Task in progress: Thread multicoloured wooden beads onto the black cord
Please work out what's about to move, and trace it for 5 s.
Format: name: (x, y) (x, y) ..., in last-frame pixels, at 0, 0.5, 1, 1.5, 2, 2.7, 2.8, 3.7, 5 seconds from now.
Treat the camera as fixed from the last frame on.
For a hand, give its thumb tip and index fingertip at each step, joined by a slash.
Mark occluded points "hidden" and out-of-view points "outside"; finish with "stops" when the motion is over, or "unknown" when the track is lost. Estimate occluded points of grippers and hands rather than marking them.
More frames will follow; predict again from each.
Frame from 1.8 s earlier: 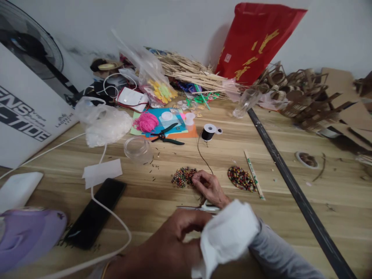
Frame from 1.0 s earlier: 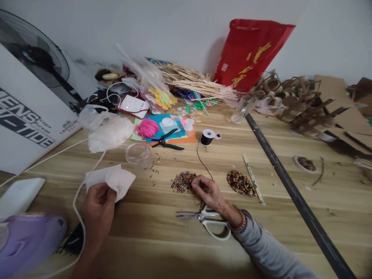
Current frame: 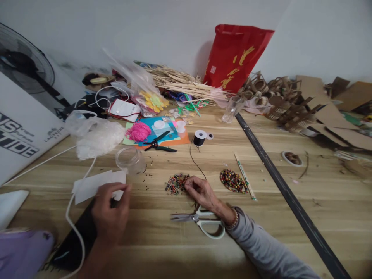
black cord: (203, 175) (204, 176) (203, 175) (203, 175) (201, 175) (197, 169) (197, 169) (203, 179) (204, 179)
left hand: (129, 186)/(126, 189) (179, 189)/(182, 186) (181, 188)/(183, 192) (174, 189)/(176, 192) (176, 196)/(177, 198) (178, 193)/(181, 196) (179, 193)/(181, 194) (181, 194)/(179, 192) (181, 193)/(179, 190)
right hand: (186, 187)/(186, 189) (186, 187)/(185, 190) (183, 189)/(183, 189) (185, 186)/(185, 189) (183, 188)/(183, 189) (195, 176)/(196, 179) (195, 176)/(196, 180) (185, 192)/(186, 195) (185, 192)/(186, 196)

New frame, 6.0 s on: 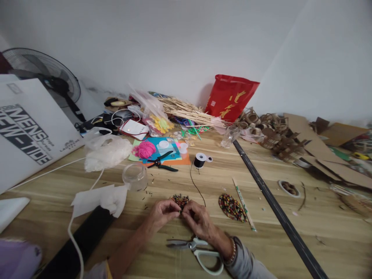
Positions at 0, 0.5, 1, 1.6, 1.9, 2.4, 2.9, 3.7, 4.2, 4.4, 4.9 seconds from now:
right hand: (184, 214)/(184, 217) (183, 214)/(183, 218) (182, 215)/(182, 218) (181, 218)/(185, 220) (181, 217)/(184, 219) (180, 221)/(184, 219) (182, 224)/(189, 226) (183, 214)/(183, 218) (182, 214)/(181, 217) (182, 214)/(180, 217) (184, 211)/(183, 217)

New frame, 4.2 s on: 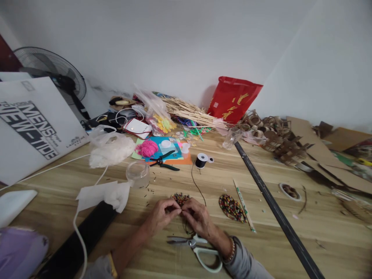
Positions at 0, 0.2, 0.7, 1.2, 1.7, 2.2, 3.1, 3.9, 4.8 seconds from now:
left hand: (181, 210)/(180, 215) (181, 210)/(180, 214) (177, 210)/(178, 214) (178, 212)/(178, 216) (177, 208)/(179, 212) (178, 207)/(178, 206) stops

